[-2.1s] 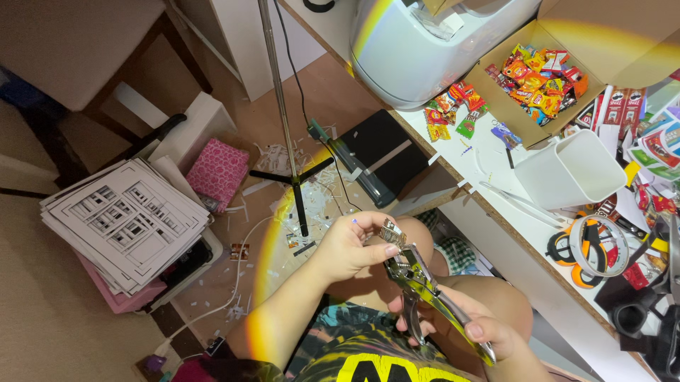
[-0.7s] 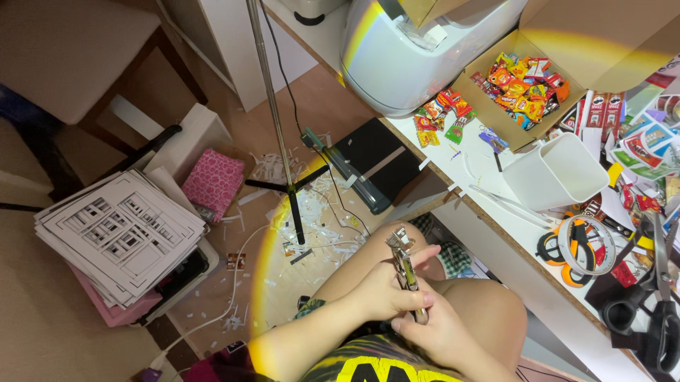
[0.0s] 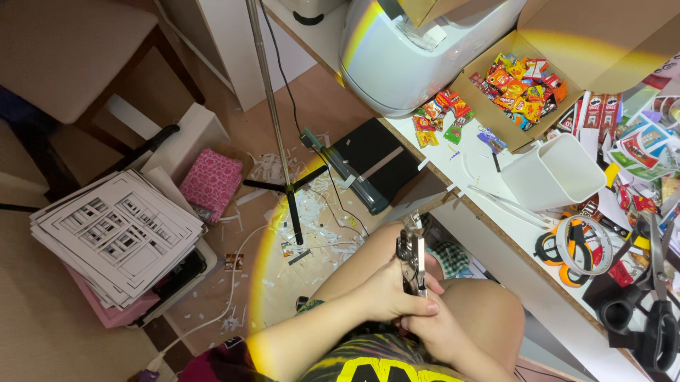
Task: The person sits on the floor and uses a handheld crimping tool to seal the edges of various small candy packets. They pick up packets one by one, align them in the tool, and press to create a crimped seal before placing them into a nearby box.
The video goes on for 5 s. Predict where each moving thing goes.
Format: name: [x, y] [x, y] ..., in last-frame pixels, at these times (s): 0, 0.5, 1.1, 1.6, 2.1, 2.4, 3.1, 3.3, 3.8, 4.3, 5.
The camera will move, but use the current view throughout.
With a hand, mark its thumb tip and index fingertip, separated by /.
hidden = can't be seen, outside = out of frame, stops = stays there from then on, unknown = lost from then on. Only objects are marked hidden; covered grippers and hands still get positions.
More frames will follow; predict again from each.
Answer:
metal crimping pliers: [412, 265] [417, 274] [371, 297] [384, 295] stops
small brown candy packet: [412, 222] [403, 230] [394, 219] [415, 249] [427, 265] [421, 257] [413, 258] [416, 260] [421, 254] [412, 254] [403, 266]
left hand: [433, 311]/[432, 267] [403, 234]/[407, 222] [389, 217]/[378, 209] [412, 249]/[407, 233] [419, 259]/[419, 255] [413, 250]/[412, 249] [408, 248]/[407, 251] [412, 256]/[414, 255] [408, 260]/[415, 253] [405, 253]/[405, 239] [402, 254]/[402, 260]
right hand: [406, 324]/[401, 315] [459, 319]/[387, 296] [394, 326]/[389, 271] [404, 267]/[426, 237] [416, 263]/[426, 257] [419, 273]/[427, 244] [410, 261]/[417, 249] [415, 261]/[421, 258] [426, 265]/[428, 253] [424, 255]/[419, 256] [413, 263]/[411, 269]

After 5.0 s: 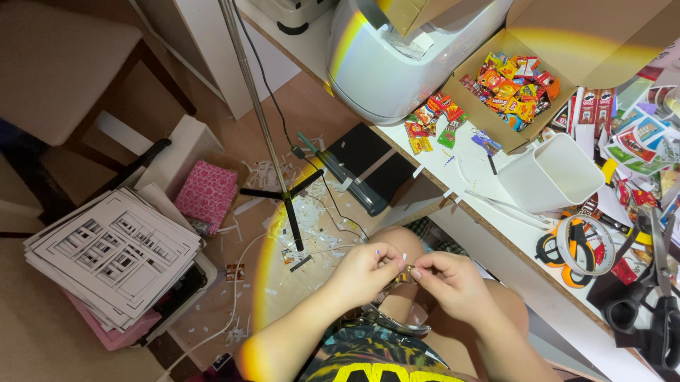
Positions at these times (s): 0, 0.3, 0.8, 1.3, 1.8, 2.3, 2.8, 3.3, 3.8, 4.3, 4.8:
small brown candy packet: [405, 274] [408, 267] [422, 278] [413, 266] [407, 256] [412, 265] [433, 262] hidden hidden hidden hidden
small yellow candy packet: [420, 143] [420, 143] [420, 143] [420, 143] [420, 143] [420, 143] [420, 143] [420, 143] [418, 141] [405, 214] [399, 241]
left hand: [402, 262]/[403, 268] [404, 258]/[402, 258] [413, 269]/[408, 245] [407, 268]/[404, 248] [399, 256]/[397, 257] [408, 262]/[406, 262] [404, 257]/[400, 262] [393, 254]/[391, 257] [384, 251]/[385, 252] [381, 227]/[396, 227] [402, 247]/[396, 232]
right hand: [414, 271]/[413, 276] [407, 283]/[410, 258] [413, 284]/[416, 269] [422, 265]/[421, 266] [406, 271]/[403, 258] [416, 270]/[412, 269] [447, 271]/[442, 274] [507, 217]/[505, 207] [412, 157]/[421, 138] [405, 237]/[399, 234] [410, 247]/[409, 239]

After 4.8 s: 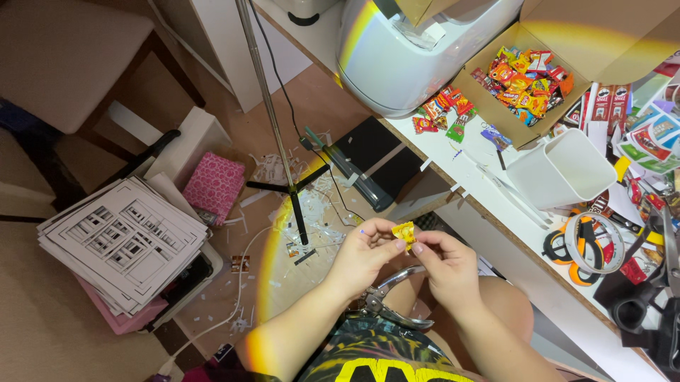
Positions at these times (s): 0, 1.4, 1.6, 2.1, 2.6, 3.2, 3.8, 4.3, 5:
metal crimping pliers: [378, 305] [378, 305] [377, 302] [424, 277] [421, 274] [426, 277] [434, 276] [433, 280] [394, 289]
small yellow candy packet: [404, 235] [381, 237] [383, 233] [392, 233] [383, 226] [396, 238] [400, 241] [399, 240] [381, 220]
left hand: [407, 242]/[401, 227] [378, 231]/[367, 232] [381, 228]/[369, 218] [392, 236]/[384, 221] [385, 229]/[376, 214] [400, 241]/[393, 226] [405, 245]/[395, 230] [402, 244]/[391, 229] [381, 225]/[372, 209]
right hand: [415, 242]/[414, 234] [391, 334]/[371, 277] [410, 322]/[383, 275] [438, 317]/[402, 284] [443, 314]/[404, 281] [451, 315]/[405, 282] [466, 307]/[409, 279] [454, 308]/[411, 286] [403, 331]/[398, 274]

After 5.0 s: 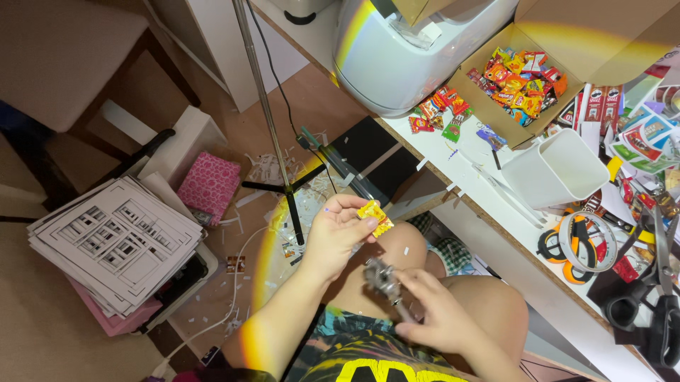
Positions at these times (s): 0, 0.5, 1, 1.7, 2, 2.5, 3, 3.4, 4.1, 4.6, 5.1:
metal crimping pliers: [388, 286] [371, 299] [377, 302] stops
small yellow candy packet: [375, 218] [387, 236] [387, 242] [386, 238] [388, 238] [394, 242] [401, 238] [399, 240] [399, 237] [401, 247] [405, 249]
left hand: [375, 223]/[366, 207] [385, 239]/[376, 211] [386, 245]/[377, 219] [378, 230]/[389, 220] [379, 231]/[391, 217] [393, 255]/[392, 224] [402, 252]/[395, 224] [404, 253]/[399, 228] [404, 239]/[400, 224] [408, 253]/[410, 239] [400, 238]/[405, 237]
right hand: [397, 329]/[393, 271] [381, 330]/[373, 285] [564, 177]/[566, 165] [550, 203]/[543, 195] [554, 194]/[548, 194] [581, 155]/[570, 147] [518, 197]/[513, 191] [421, 241]/[416, 233] [426, 246]/[432, 237] [421, 246]/[421, 243] [409, 256]/[407, 253]

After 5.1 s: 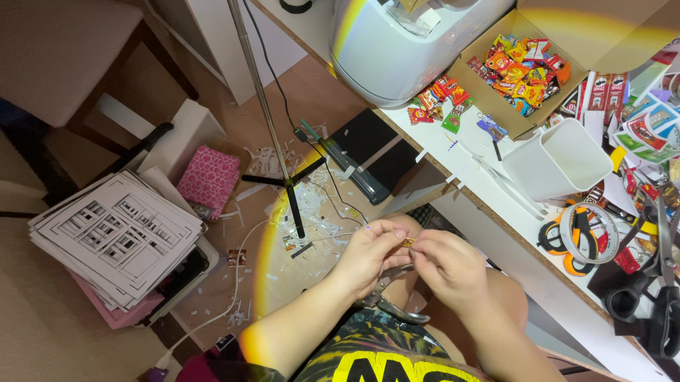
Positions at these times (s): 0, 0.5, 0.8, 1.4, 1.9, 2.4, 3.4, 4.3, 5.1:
metal crimping pliers: [380, 300] [380, 300] [380, 300] [380, 300] [380, 300] [380, 300] [380, 300] [380, 300] [421, 294]
small yellow candy packet: [407, 243] [408, 241] [411, 242] [416, 244] [415, 244] [414, 248] [420, 256] [412, 247] [379, 221]
left hand: [402, 232]/[407, 231] [406, 238]/[405, 235] [411, 237]/[408, 233] [413, 237]/[410, 235] [414, 240]/[411, 236] [415, 245]/[413, 237] [418, 261]/[421, 241] [421, 256]/[422, 236] [377, 218]/[382, 208]
right hand: [412, 250]/[410, 247] [417, 248]/[416, 249] [417, 247]/[417, 246] [417, 251]/[420, 249] [416, 250]/[420, 252] [420, 252]/[423, 253] [429, 250]/[431, 247] [439, 243]/[431, 235] [432, 312]/[398, 283]

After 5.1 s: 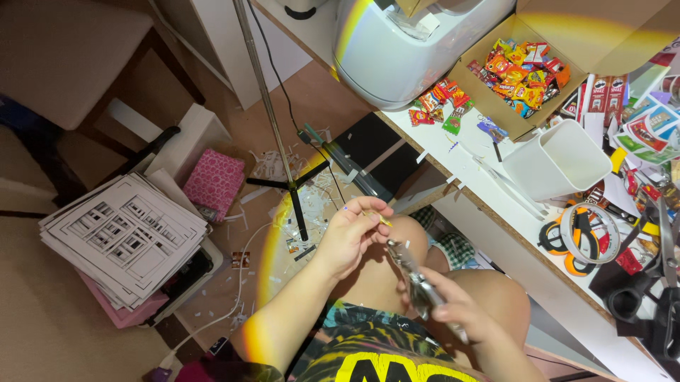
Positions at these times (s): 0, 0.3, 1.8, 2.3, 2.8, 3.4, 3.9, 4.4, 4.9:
metal crimping pliers: [419, 284] [419, 279] [403, 274] [404, 273] [407, 273] [400, 282] [375, 289] [401, 291] [401, 291]
small yellow candy packet: [380, 220] [382, 225] [384, 222] [390, 224] [405, 233] [402, 228] [385, 215] [432, 257] hidden
left hand: [379, 217]/[383, 208] [380, 228]/[394, 205] [415, 274]/[404, 237] [419, 271]/[405, 241] [425, 283]/[411, 250] [404, 242]/[414, 227] [387, 231]/[390, 210] [422, 261]/[433, 245] [370, 226]/[386, 191]
right hand: [433, 309]/[399, 282] [457, 307]/[397, 288] [422, 310]/[401, 274] [390, 313]/[389, 274] [404, 316]/[399, 314] [419, 323]/[386, 276] [389, 308]/[385, 274] [443, 259]/[438, 252] [520, 110]/[510, 109]

